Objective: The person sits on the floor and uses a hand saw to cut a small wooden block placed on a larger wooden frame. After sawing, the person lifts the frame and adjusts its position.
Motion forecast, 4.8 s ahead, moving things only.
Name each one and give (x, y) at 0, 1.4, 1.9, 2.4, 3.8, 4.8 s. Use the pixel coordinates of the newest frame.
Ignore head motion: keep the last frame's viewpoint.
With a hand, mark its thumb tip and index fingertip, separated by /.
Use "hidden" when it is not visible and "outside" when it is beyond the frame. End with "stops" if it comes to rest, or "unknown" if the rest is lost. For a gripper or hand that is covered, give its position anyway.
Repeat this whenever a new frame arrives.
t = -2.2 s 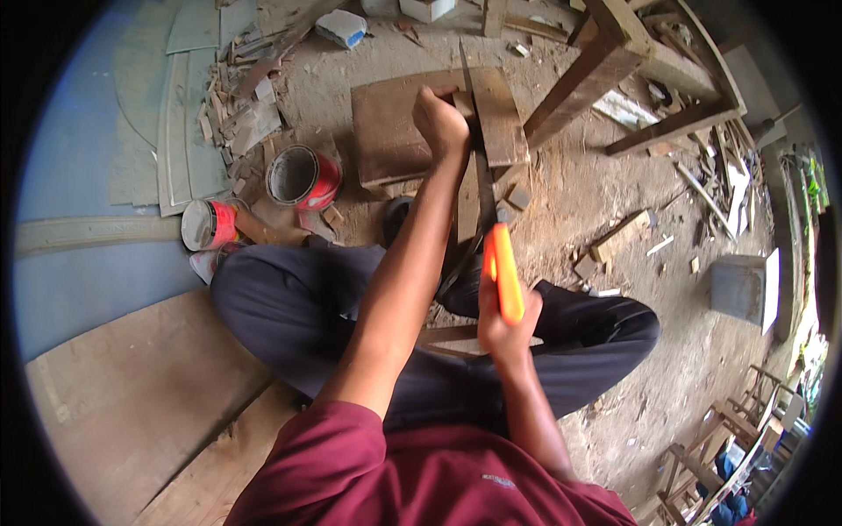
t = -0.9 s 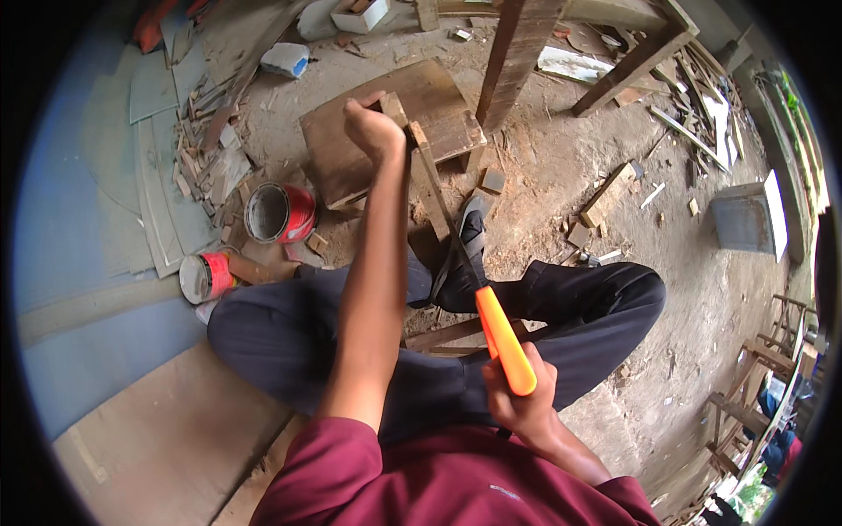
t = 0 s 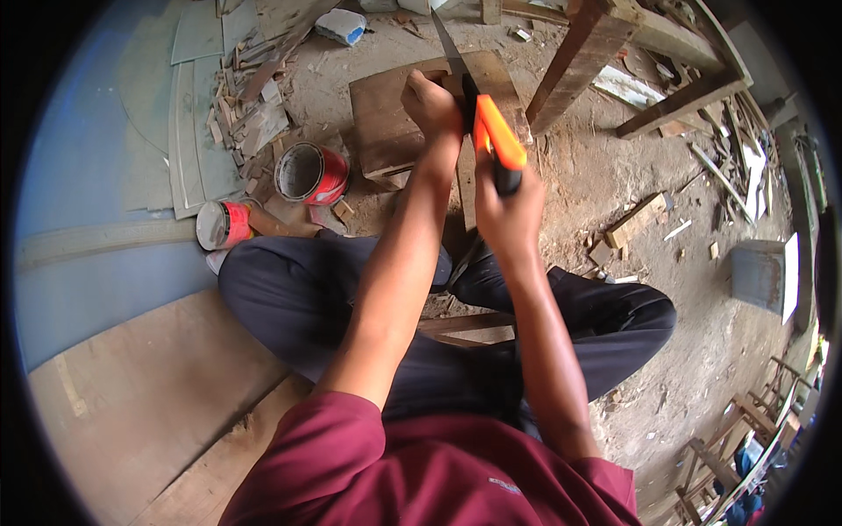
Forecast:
hand saw with orange handle: (479, 105) (548, 159) (537, 205) (543, 203) (521, 238) (523, 267)
notched wooden bar: (466, 164) (466, 155) (456, 150) (448, 157) (476, 148) (489, 140)
left hand: (414, 73)/(443, 75) (410, 70)/(441, 71) (485, 149)/(450, 136) (445, 151)/(437, 134) (482, 149)/(465, 122) (496, 147)/(474, 122)
right hand: (483, 165)/(489, 157) (525, 237)/(527, 234) (529, 259)/(532, 265) (533, 263)/(534, 263) (528, 313)/(530, 316) (514, 339)/(517, 343)

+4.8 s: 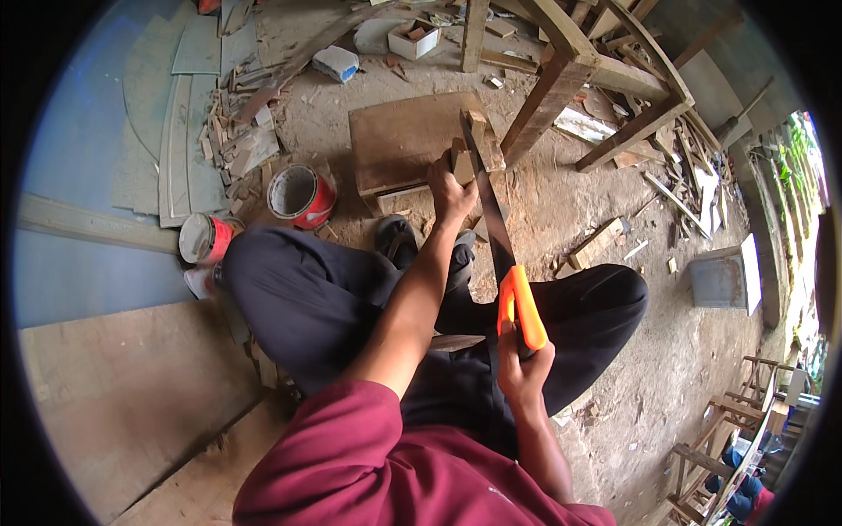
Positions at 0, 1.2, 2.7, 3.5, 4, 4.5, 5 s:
hand saw with orange handle: (507, 260) (487, 226) (487, 149) (480, 139) (471, 167) (469, 175) (487, 240)
notched wooden bar: (467, 168) (468, 168) (471, 176) (468, 162) (453, 162) stops
right hand: (503, 324)/(506, 329) (485, 277)/(491, 265) (496, 205)/(492, 203) (483, 176)/(485, 195) (479, 219)/(481, 242) (473, 235)/(475, 237) (491, 301)/(492, 314)

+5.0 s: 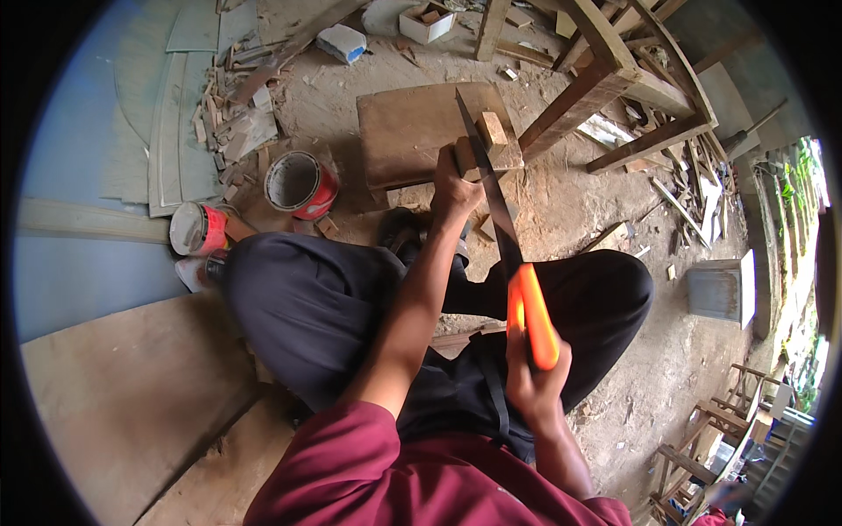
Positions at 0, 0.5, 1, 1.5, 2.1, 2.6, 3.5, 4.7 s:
hand saw with orange handle: (514, 258) (511, 247) (512, 231) (520, 208) (490, 127) (484, 131) (471, 137) (510, 165)
notched wooden bar: (472, 160) (471, 160) (477, 151) (475, 149) (472, 150) (467, 148) (445, 137) (478, 162)
left hand: (486, 165)/(465, 146) (488, 167)/(468, 146) (485, 155)/(465, 137) (485, 150)/(464, 138) (480, 148)/(461, 138) (481, 144)/(459, 134) (468, 134)/(441, 124) (486, 167)/(472, 151)
right hand: (515, 323)/(514, 335) (513, 307)/(509, 310) (513, 287)/(510, 274) (525, 260)/(528, 225) (504, 178)/(500, 175) (502, 195)/(498, 184) (488, 198)/(484, 180) (521, 225)/(521, 243)

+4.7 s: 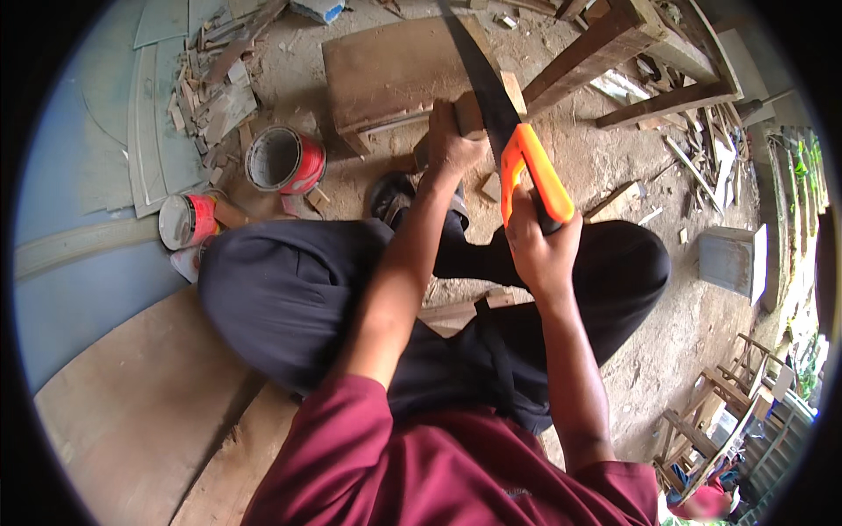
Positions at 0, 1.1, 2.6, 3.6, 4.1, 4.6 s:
hand saw with orange handle: (508, 131) (576, 176) (502, 207) (497, 182) (490, 178) (501, 176)
notched wooden bar: (472, 121) (439, 91) (436, 121) (442, 108) (430, 106) (444, 103)
left hand: (481, 126)/(465, 110) (453, 107)/(431, 87) (409, 41)/(410, 44) (404, 23)/(416, 27) (396, 21)/(399, 29) (409, 12)/(409, 29)
right hand: (522, 201)/(523, 222) (559, 262)/(552, 278) (489, 287)/(493, 287) (494, 254)/(501, 263) (487, 254)/(490, 252) (490, 241)/(492, 249)

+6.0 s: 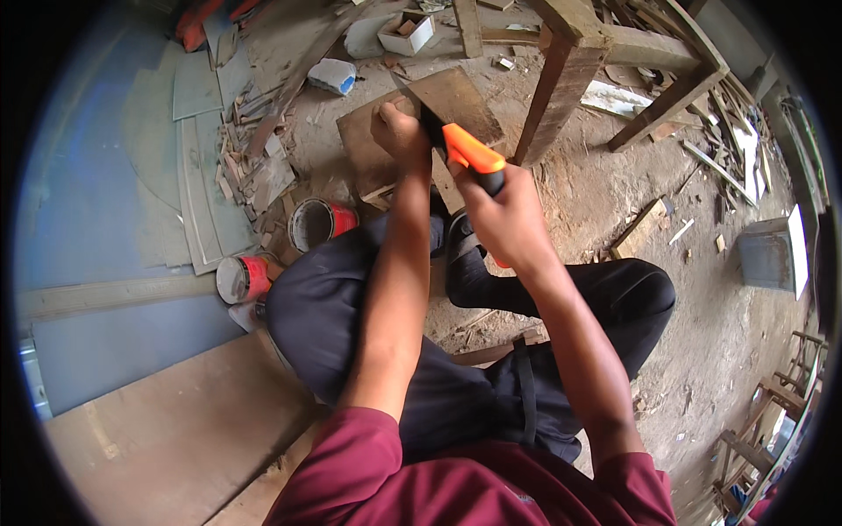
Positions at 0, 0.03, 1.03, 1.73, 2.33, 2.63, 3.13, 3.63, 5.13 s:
hand saw with orange handle: (445, 137) (443, 138) (432, 152) (447, 161) (457, 180) (433, 114) (437, 134) (444, 133) (497, 186)
notched wooden bar: (443, 178) (439, 173) (432, 163) (428, 141) (441, 172) (446, 164) (432, 154) (438, 160) (441, 162)
left hand: (392, 104)/(400, 100) (392, 105)/(401, 101) (394, 96)/(402, 101) (385, 92)/(396, 102) (393, 93)/(397, 103) (398, 88)/(404, 98) (402, 97)/(395, 103) (411, 97)/(405, 100) (378, 98)/(396, 95)
right hand: (469, 201)/(472, 201) (465, 201)/(470, 204) (449, 231)/(450, 217) (461, 243)/(471, 223) (482, 247)/(482, 224) (457, 155)/(462, 168) (452, 197)/(460, 195) (451, 218)/(454, 204) (498, 264)/(506, 260)

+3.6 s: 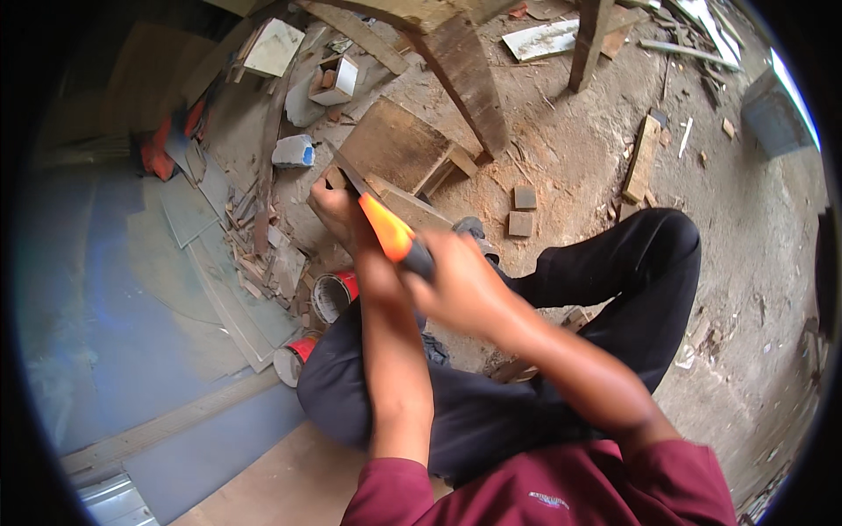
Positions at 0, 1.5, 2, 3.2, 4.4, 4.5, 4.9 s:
hand saw with orange handle: (367, 201) (440, 225) (465, 251) (352, 184) (397, 256) (385, 235) (362, 203)
notched wooden bar: (401, 206) (411, 201) (405, 204) (394, 195) (397, 208) (393, 198) (356, 185)
left hand: (344, 164)/(344, 167) (324, 175)/(341, 161) (322, 172)/(337, 162) (341, 156)/(341, 164) (332, 159)/(333, 172) (351, 159)/(348, 172) (350, 159)/(331, 175)
right hand: (408, 278)/(411, 260) (474, 301)/(482, 292) (504, 325)/(513, 301) (379, 213)/(373, 174) (447, 309)/(435, 262) (433, 284)/(425, 239) (393, 256)/(392, 216)

